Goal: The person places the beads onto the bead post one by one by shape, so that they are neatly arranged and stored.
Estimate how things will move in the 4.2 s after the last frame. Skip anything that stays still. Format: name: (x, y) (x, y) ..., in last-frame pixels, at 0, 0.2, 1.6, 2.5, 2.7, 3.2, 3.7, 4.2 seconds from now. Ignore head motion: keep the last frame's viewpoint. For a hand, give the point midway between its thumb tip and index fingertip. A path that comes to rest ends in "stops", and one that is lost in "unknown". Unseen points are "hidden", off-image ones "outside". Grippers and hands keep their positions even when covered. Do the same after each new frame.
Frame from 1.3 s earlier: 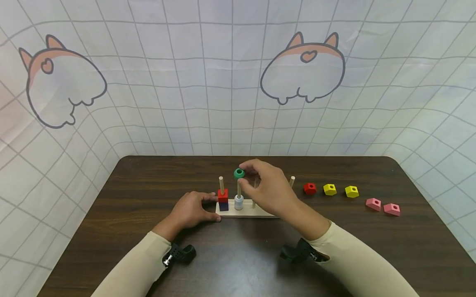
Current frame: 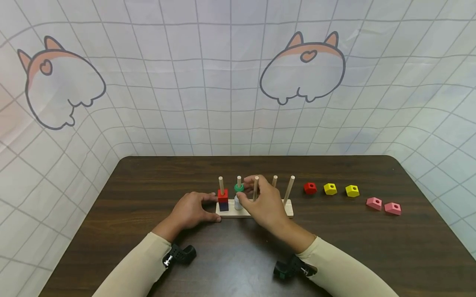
red hexagonal bead: (309, 188) (309, 188) hidden (309, 189) (310, 188) (307, 181) (303, 170) (297, 163)
right hand: (240, 186) (241, 188) (290, 190) (308, 186) (308, 187) (306, 180) (304, 170) (298, 164)

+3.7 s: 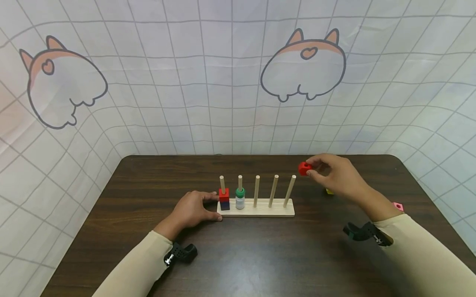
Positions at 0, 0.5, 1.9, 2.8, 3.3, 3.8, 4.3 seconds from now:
red hexagonal bead: (304, 169) (298, 162) (262, 169) (257, 174) (256, 178) (257, 183) (256, 192)
right hand: (305, 169) (299, 163) (265, 169) (259, 173) (258, 178) (260, 177) (260, 182)

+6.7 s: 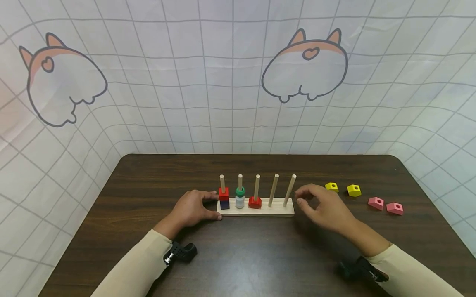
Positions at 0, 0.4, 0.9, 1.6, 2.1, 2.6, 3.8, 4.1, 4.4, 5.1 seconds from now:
yellow hexagonal bead: (332, 187) (332, 187) (331, 188) (327, 187) (318, 180) (314, 171) (291, 164) (280, 166) (273, 169) (259, 172)
right hand: (295, 197) (314, 183) (325, 184) (324, 185) (317, 179) (313, 170) (291, 165) (282, 167) (275, 168) (261, 173)

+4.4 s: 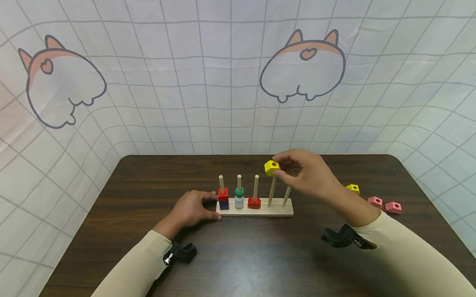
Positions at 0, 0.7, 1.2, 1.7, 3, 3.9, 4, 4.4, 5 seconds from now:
yellow hexagonal bead: (271, 168) (257, 172) (256, 175) (255, 182) (254, 197) stops
right hand: (273, 168) (259, 173) (257, 176) (256, 181) (259, 184) (273, 194) (276, 195) (296, 192) (326, 183)

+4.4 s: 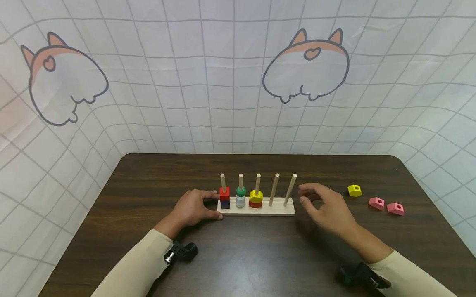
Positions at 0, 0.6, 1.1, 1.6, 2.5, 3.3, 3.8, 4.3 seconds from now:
yellow hexagonal bead: (355, 191) (355, 191) (355, 191) (354, 190) (330, 177) (306, 168) (290, 165) (278, 166)
right hand: (298, 192) (328, 183) (340, 187) (346, 187) (325, 177) (302, 166) (288, 165) (276, 167)

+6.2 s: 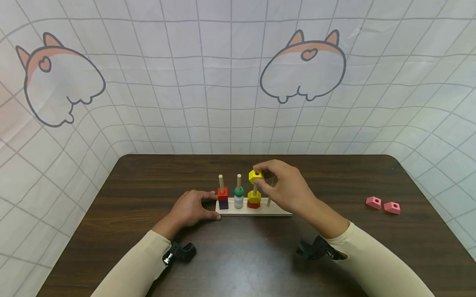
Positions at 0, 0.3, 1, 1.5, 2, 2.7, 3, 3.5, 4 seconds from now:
yellow hexagonal bead: (255, 177) (255, 182) (255, 188) stops
right hand: (255, 177) (254, 179) (260, 174) (261, 176) (275, 180) (314, 183) (337, 181) (357, 191) (363, 199)

